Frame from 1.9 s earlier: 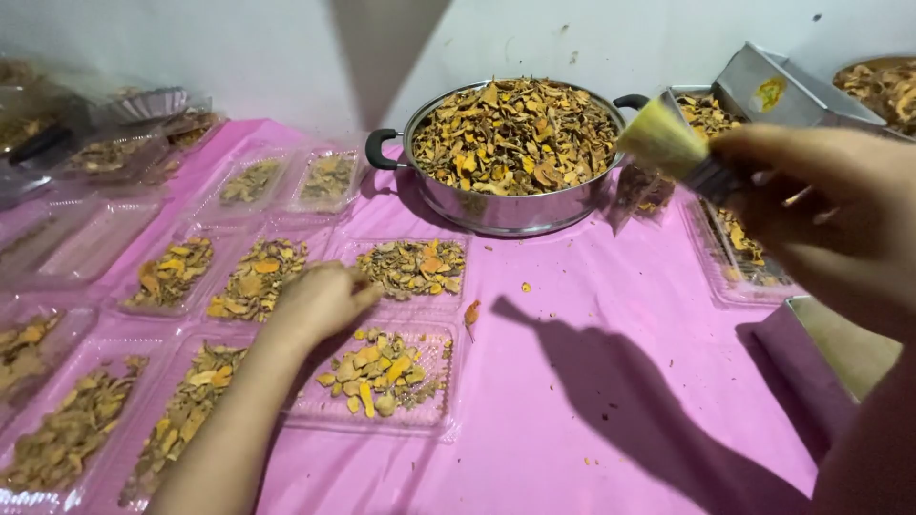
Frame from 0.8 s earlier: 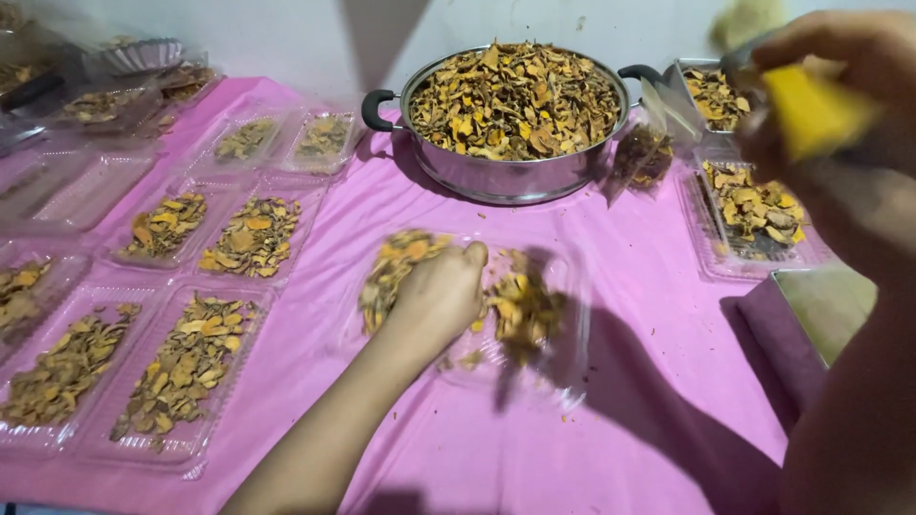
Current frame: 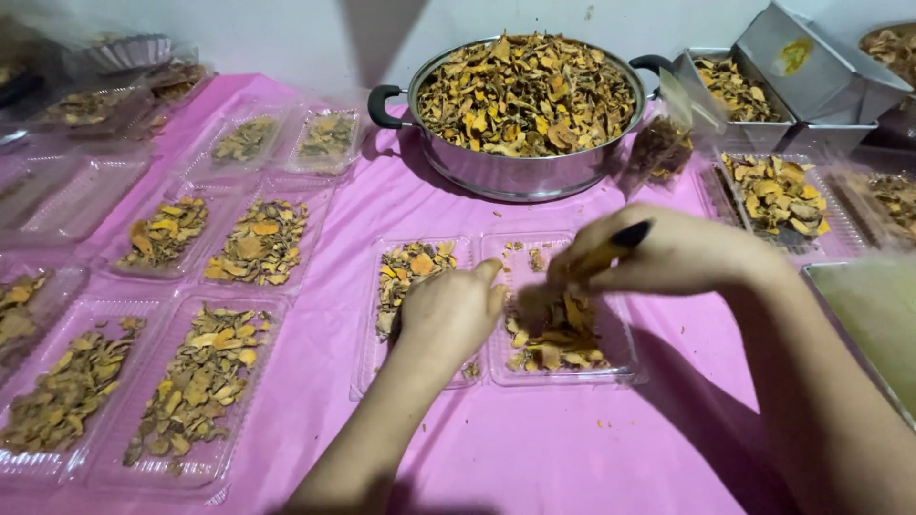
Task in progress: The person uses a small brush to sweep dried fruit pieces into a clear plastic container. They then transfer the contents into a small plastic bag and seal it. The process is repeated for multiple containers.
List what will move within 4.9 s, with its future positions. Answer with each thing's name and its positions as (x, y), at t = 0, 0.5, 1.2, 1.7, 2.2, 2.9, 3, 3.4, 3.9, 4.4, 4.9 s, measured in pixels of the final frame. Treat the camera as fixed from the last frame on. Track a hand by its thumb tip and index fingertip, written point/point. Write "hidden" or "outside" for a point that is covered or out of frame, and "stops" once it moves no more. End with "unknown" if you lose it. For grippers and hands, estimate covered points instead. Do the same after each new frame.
yellow-handled brush: (587, 265) (586, 228) (579, 231) (567, 251) (587, 228) (614, 230) (606, 240) (587, 244) (662, 219) (641, 187) (602, 235)
left hand: (498, 293)/(493, 269) (523, 306)/(486, 284) (527, 319)/(494, 284) (520, 320)/(492, 282) (514, 319)/(489, 282) (508, 318)/(488, 287) (510, 319)/(488, 294) (513, 315)/(483, 299) (510, 342)/(503, 341) (503, 253)/(523, 250) (496, 245)/(494, 231)
right hand: (582, 293)/(556, 288) (577, 250)/(564, 226) (563, 262)/(548, 241) (552, 280)/(533, 265) (575, 254)/(567, 252) (589, 250)/(569, 262) (586, 266)/(586, 268) (581, 264)/(566, 268) (645, 256)/(616, 233) (572, 203)/(565, 183) (575, 256)/(564, 266)

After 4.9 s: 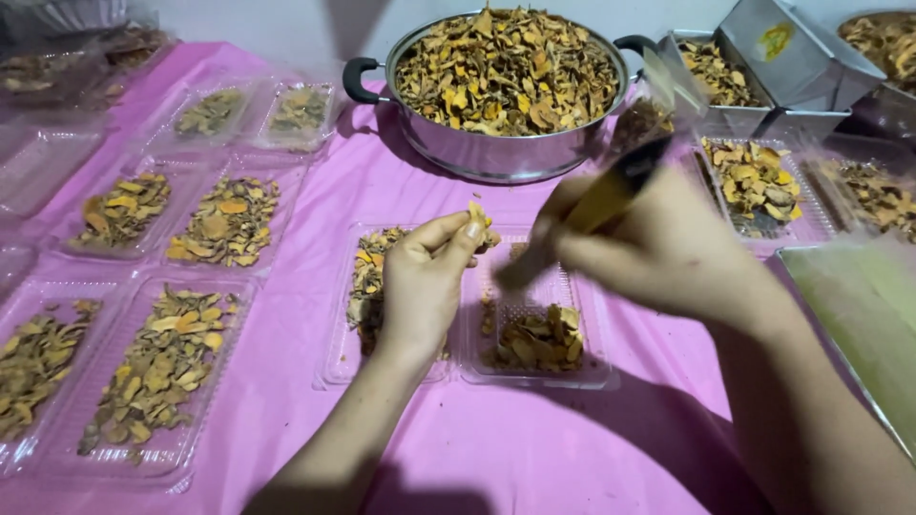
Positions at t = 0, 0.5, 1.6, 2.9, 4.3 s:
yellow-handled brush: (587, 215) (725, 150) (736, 177) (715, 260) (688, 280)
dried yellow slice: (479, 223) (498, 216) (502, 246) hidden hidden
left hand: (478, 226)/(477, 212) (495, 222)/(502, 209) (542, 287)/(547, 290) (499, 243)/(505, 214) (528, 262)/(527, 230)
right hand: (559, 236)/(548, 247) (653, 157)/(641, 159) (654, 191)/(643, 177) (665, 247)/(661, 234) (638, 275)/(629, 260)

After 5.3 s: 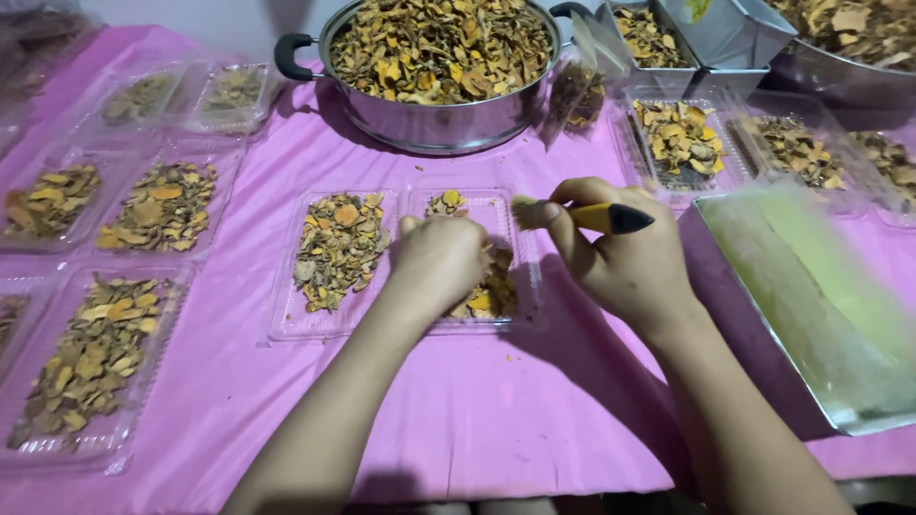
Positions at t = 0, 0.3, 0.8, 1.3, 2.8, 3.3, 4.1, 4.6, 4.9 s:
yellow-handled brush: (584, 216) (544, 239) (589, 206) (576, 216) (593, 212) (569, 222) (607, 210) (584, 216) (562, 234)
dried yellow slice: hidden (477, 192) (460, 180) hidden hidden hidden hidden hidden hidden
left hand: (489, 257)/(482, 259) (453, 224)/(470, 201) (457, 203)/(464, 190) (475, 252)/(475, 220) (472, 222)/(485, 207) (456, 209)/(458, 159) (456, 194)/(459, 176) (464, 261)/(449, 240) (472, 249)/(469, 250)
right hand: (548, 210)/(551, 198) (517, 237)/(516, 246) (560, 194)/(550, 191) (543, 212)/(536, 210) (557, 195)/(548, 195) (536, 217)/(532, 219) (574, 196)/(570, 200) (553, 206)/(555, 203) (530, 223)/(532, 218)

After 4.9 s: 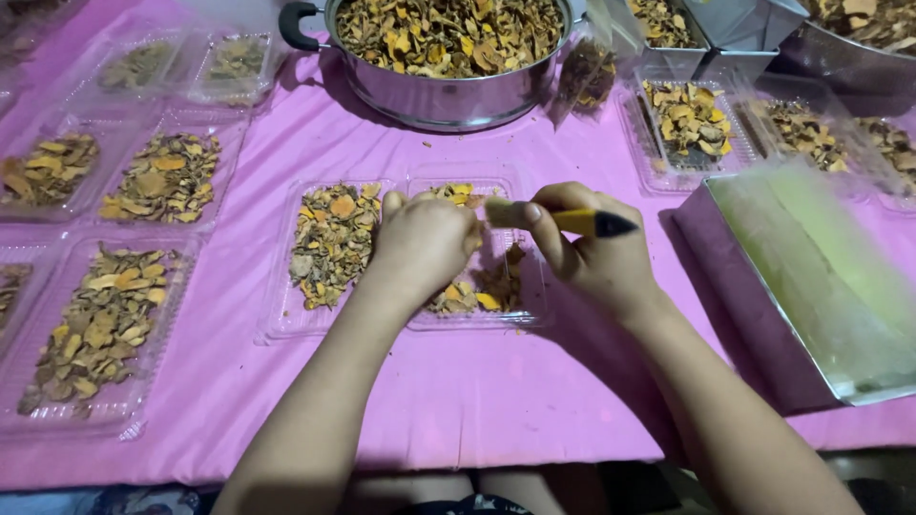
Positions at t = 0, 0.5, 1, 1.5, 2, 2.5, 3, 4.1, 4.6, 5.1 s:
yellow-handled brush: (563, 220) (537, 236) (563, 218) (573, 212) (548, 238) (572, 218) (570, 215) (557, 218) stops
dried yellow slice: hidden hidden hidden (459, 247) (456, 195) hidden hidden hidden hidden hidden
left hand: (470, 235)/(467, 236) (456, 187)/(462, 176) (464, 302)/(465, 276) (457, 237)/(466, 238) (446, 189)/(456, 177) (428, 196)/(434, 171) (456, 302)/(450, 292) (424, 194)/(438, 174) (465, 295)/(460, 287) (439, 184)/(452, 167)
right hand: (531, 209)/(533, 204) (504, 229)/(503, 219) (532, 201)/(534, 202) (550, 196)/(540, 199) (515, 229)/(521, 226) (539, 204)/(540, 198) (537, 202)/(540, 201) (525, 203)/(527, 203) (524, 202)/(526, 202) (529, 201)/(519, 195)

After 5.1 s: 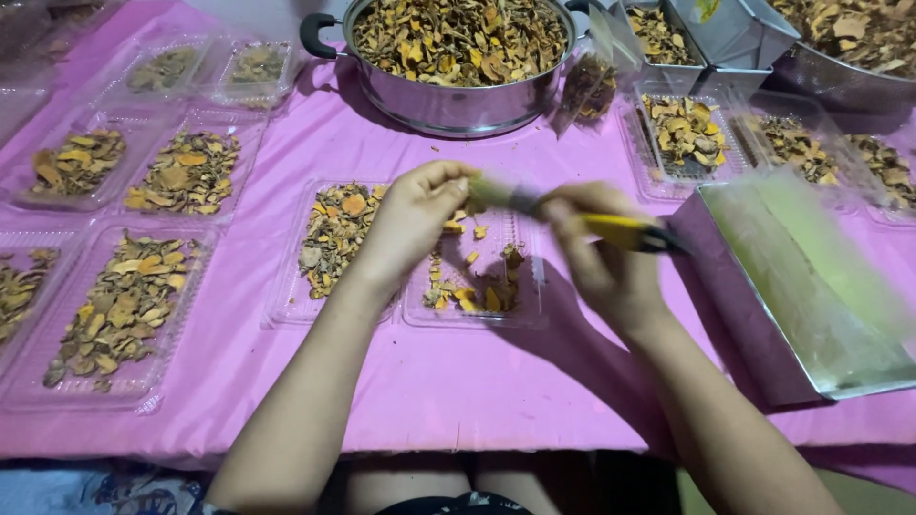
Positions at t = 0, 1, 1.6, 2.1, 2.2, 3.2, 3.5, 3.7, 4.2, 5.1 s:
yellow-handled brush: (575, 219) (597, 203) (602, 212) (587, 239) (593, 236) (578, 237) (582, 235) (579, 234) (587, 228) (589, 222)
left hand: (465, 187)/(478, 173) (474, 212)/(481, 185) (521, 268)/(521, 262) (488, 196)/(492, 177) (485, 192)/(489, 173) (476, 183)/(487, 167) (468, 220)/(449, 196) (457, 237)/(430, 226) (522, 314)/(503, 290) (491, 232)/(492, 235)
right hand: (554, 206)/(544, 200) (572, 185)/(572, 190) (570, 198)/(576, 194) (552, 221)/(553, 221) (566, 215)/(562, 221) (545, 221)/(553, 222) (549, 220)/(553, 221) (546, 221)/(551, 220) (550, 214)/(559, 210) (558, 206)/(554, 201)

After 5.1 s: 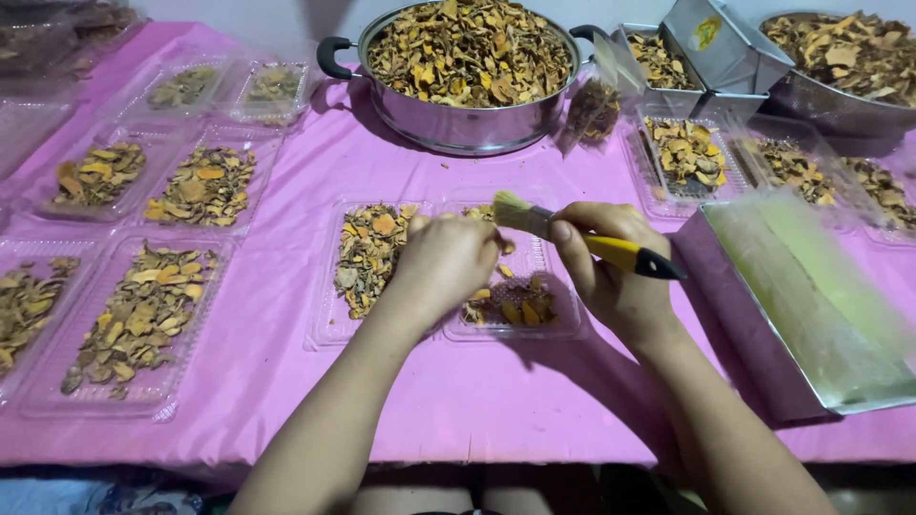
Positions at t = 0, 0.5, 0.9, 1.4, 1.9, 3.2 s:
yellow-handled brush: (587, 239) (580, 256) (580, 257) (571, 256) (582, 244) (613, 232)
left hand: (493, 246)/(493, 249) (492, 236)/(485, 233) (485, 218)/(490, 215) (482, 215)/(488, 212) (494, 211)/(499, 207) (488, 231)/(496, 218)
right hand: (557, 223)/(553, 218) (553, 238)/(549, 242) (556, 237)/(557, 250) (544, 244)/(543, 245) (551, 237)/(556, 240) (587, 208)/(578, 207)

